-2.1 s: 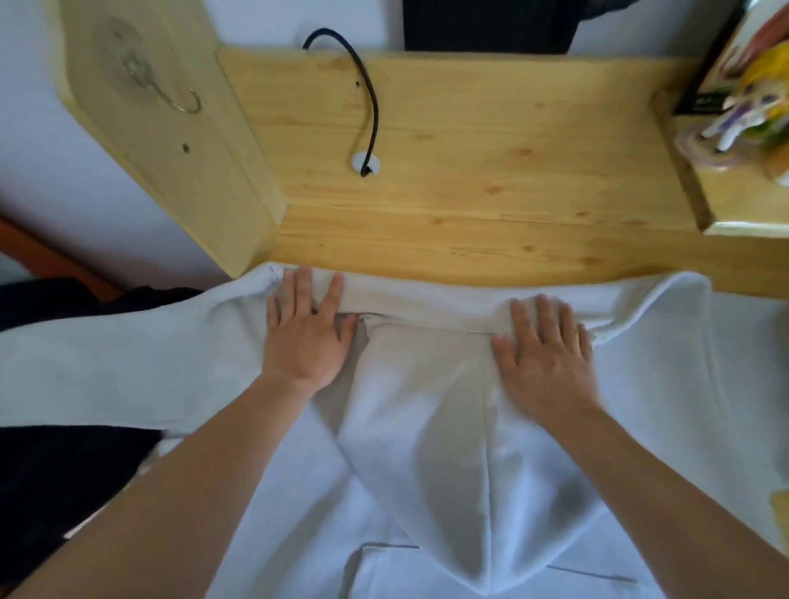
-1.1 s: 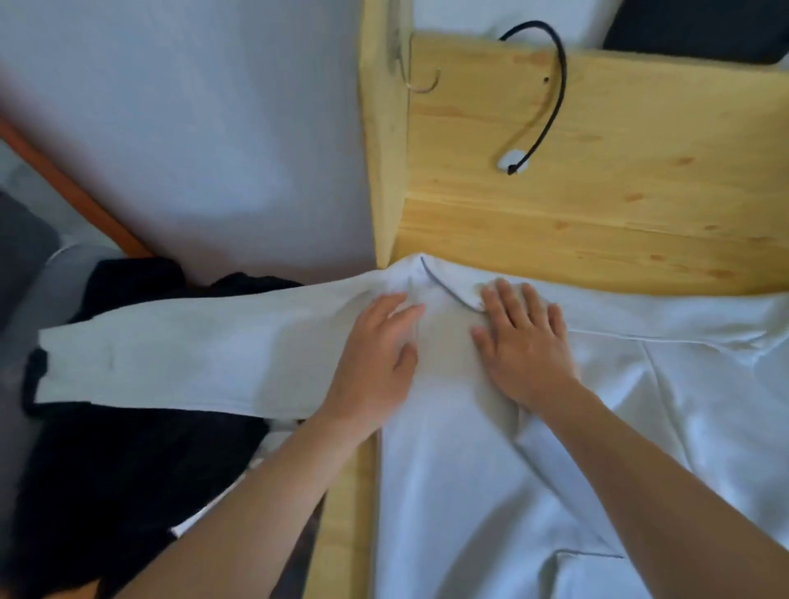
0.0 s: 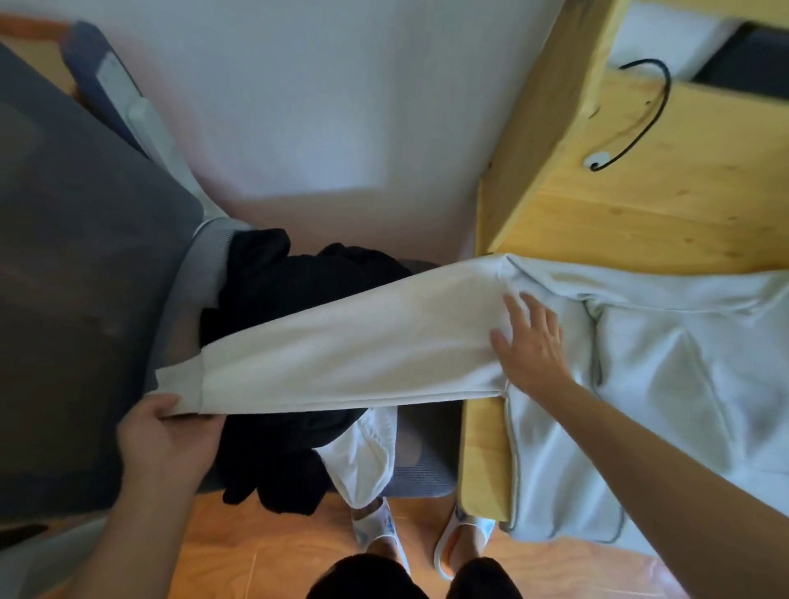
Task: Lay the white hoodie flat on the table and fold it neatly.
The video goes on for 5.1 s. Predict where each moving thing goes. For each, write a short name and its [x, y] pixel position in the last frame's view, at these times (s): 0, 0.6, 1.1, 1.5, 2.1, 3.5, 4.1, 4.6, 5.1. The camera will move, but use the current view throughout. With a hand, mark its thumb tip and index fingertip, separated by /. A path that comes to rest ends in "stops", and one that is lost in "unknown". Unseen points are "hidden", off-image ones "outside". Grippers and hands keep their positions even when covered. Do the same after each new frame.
white hoodie: [660, 395] [670, 407] [706, 435] outside [721, 425] [672, 412] [672, 419] [680, 404] [747, 400]
left hand: [190, 396]/[190, 363] [151, 358]/[164, 326] [134, 369]/[150, 318] [529, 282]/[528, 219] [544, 427]/[519, 371] [551, 297]/[536, 265] [556, 336]/[537, 303] [729, 374]/[718, 338] [740, 371]/[722, 336]
right hand: [493, 333]/[508, 301] [492, 367]/[506, 331] [520, 420]/[538, 383] [750, 268]/[604, 240] [772, 357]/[755, 343] [702, 341]/[690, 312] [713, 346]/[711, 316] outside outside

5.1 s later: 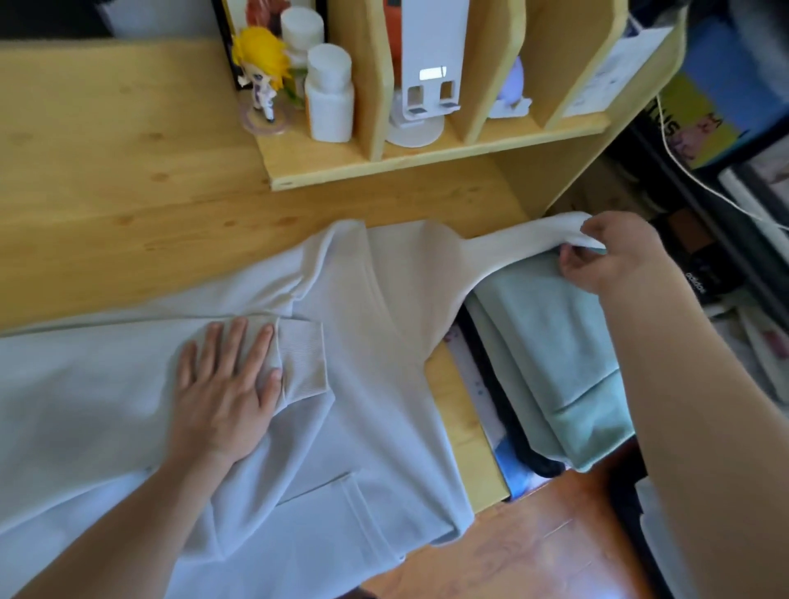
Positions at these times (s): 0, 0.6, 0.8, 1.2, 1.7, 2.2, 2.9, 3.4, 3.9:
white hoodie: [234, 426] [220, 441] [139, 488] [165, 482] [183, 470] [203, 454] [213, 450] [243, 427] [176, 451]
left hand: [270, 371]/[258, 332] [276, 377]/[266, 333] [148, 359]/[158, 335] [37, 425]/[63, 424] outside [167, 403]/[158, 364] [145, 416]/[111, 378] [187, 353]/[176, 310] [120, 449]/[96, 413]
right hand: [583, 225]/[585, 224] [608, 194]/[600, 194] [422, 223]/[427, 213] [280, 432]/[276, 397] [385, 353]/[398, 324] [389, 323]/[406, 319] [292, 277]/[319, 246] [329, 331]/[343, 296] [264, 349]/[284, 308]

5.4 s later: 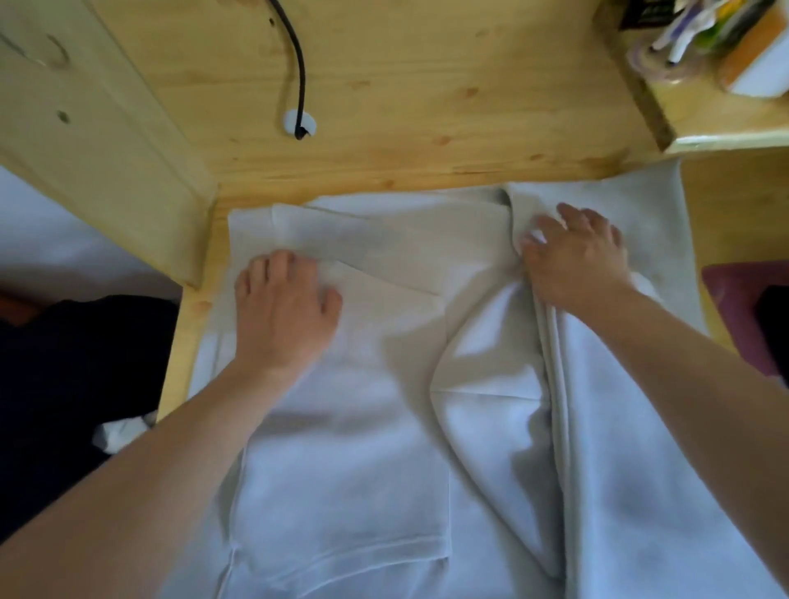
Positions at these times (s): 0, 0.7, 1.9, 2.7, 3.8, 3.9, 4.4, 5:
white hoodie: [456, 395] [446, 365] [466, 428] [424, 414] [455, 427] [457, 422] [430, 425] [425, 419]
left hand: [325, 294]/[303, 279] [252, 204]/[247, 222] [238, 508]/[212, 474] [160, 544]/outside [187, 585]/[180, 506] [210, 570]/[194, 498] [165, 533]/[160, 552] [180, 550]/[189, 481]
right hand: [533, 242]/[541, 222] [511, 178]/[502, 172] [519, 426]/[521, 378] [204, 349]/[238, 340] [221, 388]/[175, 352] [222, 379]/[193, 341] [224, 286]/[233, 280] [184, 332]/[195, 289]

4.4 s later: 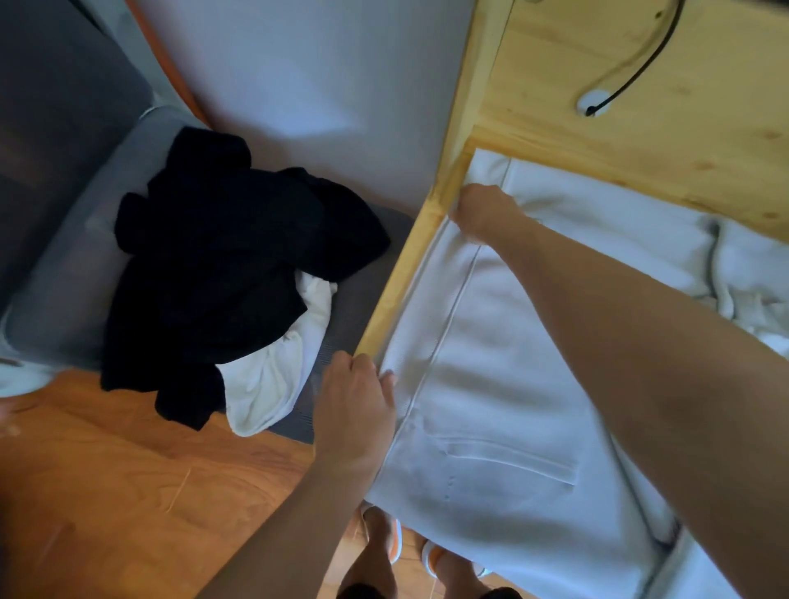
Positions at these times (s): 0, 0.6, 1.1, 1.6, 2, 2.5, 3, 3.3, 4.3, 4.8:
white hoodie: [598, 389] [602, 382] [612, 388] [621, 404] [644, 439] [678, 566] [731, 526] [648, 430] [638, 405] [617, 404]
left hand: [388, 367]/[375, 379] [399, 383]/[417, 340] [416, 399]/[426, 372] [374, 479]/[371, 477] [370, 494]/[365, 473] outside [387, 518]/[410, 519] [410, 370]/[421, 369] [776, 540]/[760, 473] [728, 510]/[721, 450]
right hand: [463, 210]/[465, 208] [425, 231]/[437, 202] outside outside outside outside outside outside outside [753, 470]/[766, 432]

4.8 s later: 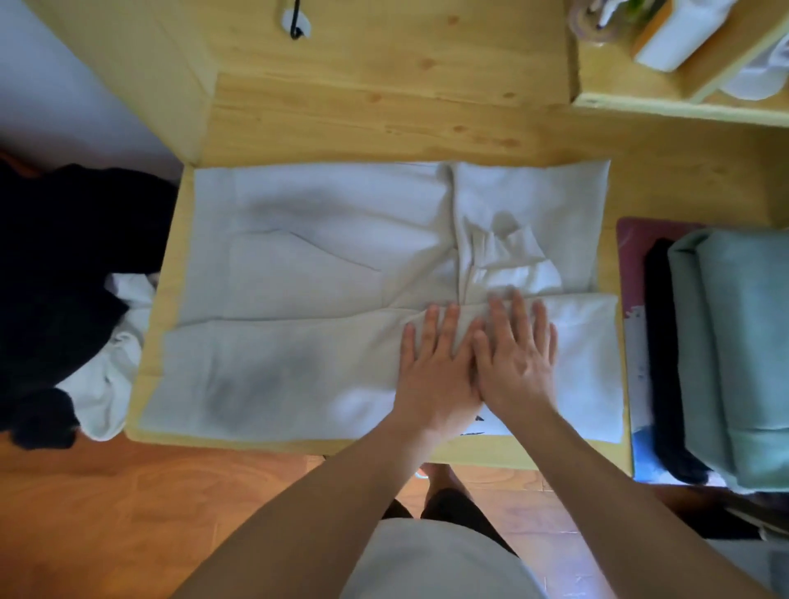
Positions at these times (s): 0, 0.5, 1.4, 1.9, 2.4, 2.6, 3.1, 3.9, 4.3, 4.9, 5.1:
white hoodie: [394, 309] [392, 306] [407, 310] [390, 326] [384, 354] [389, 352] [369, 361] [406, 357] [416, 360] [408, 358] [401, 357]
left hand: [476, 366]/[474, 321] [220, 350]/[198, 314] [268, 191]/[276, 146] [204, 210]/[220, 201] [219, 374]/[232, 361] [212, 375]/[224, 364] [516, 333]/[513, 285] [410, 321]/[386, 281] [240, 350]/[226, 306] [215, 344]/[182, 338] [207, 338]/[187, 336]
right hand: [487, 330]/[501, 296] [474, 324]/[498, 290] [522, 193]/[514, 155] [587, 233]/[579, 217] [569, 378]/[550, 345] [594, 375]/[571, 348] [589, 376]/[550, 345] [549, 286]/[558, 263] [436, 325]/[455, 286] [440, 359]/[467, 317] [437, 360]/[466, 320]

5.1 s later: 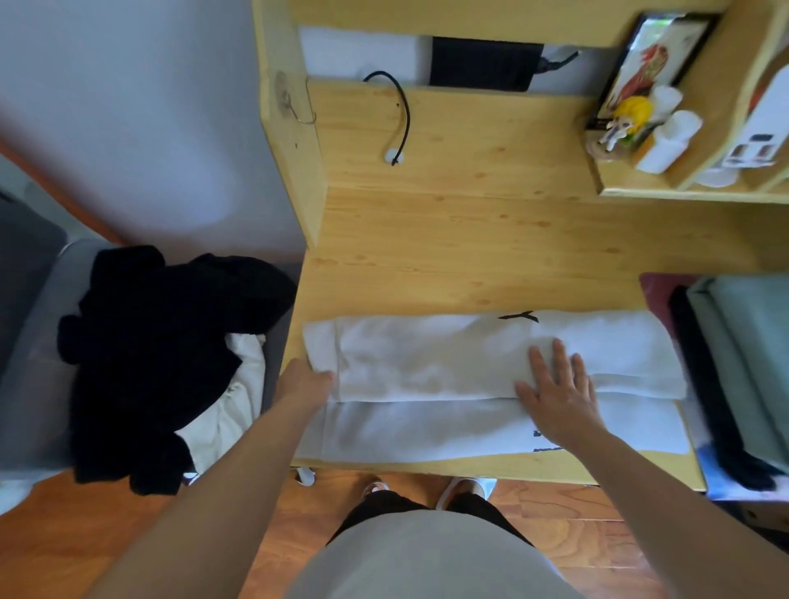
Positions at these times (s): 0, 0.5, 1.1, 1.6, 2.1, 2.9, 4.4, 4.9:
white hoodie: [487, 385] [454, 381] [462, 383] [561, 367] [564, 376] [549, 379] [561, 403] [550, 404]
left hand: [331, 373]/[310, 374] [287, 356]/[273, 352] [361, 318]/[362, 310] [520, 358]/[514, 325] [505, 432]/[471, 391] [577, 381]/[544, 351] [538, 358]/[529, 321] [531, 425]/[507, 396]
right hand: [521, 382]/[536, 352] [486, 385]/[491, 353] [474, 331]/[475, 321] [575, 318]/[562, 313] [641, 351]/[630, 353] [638, 386]/[636, 385] [599, 329]/[610, 303] [579, 385]/[579, 347]

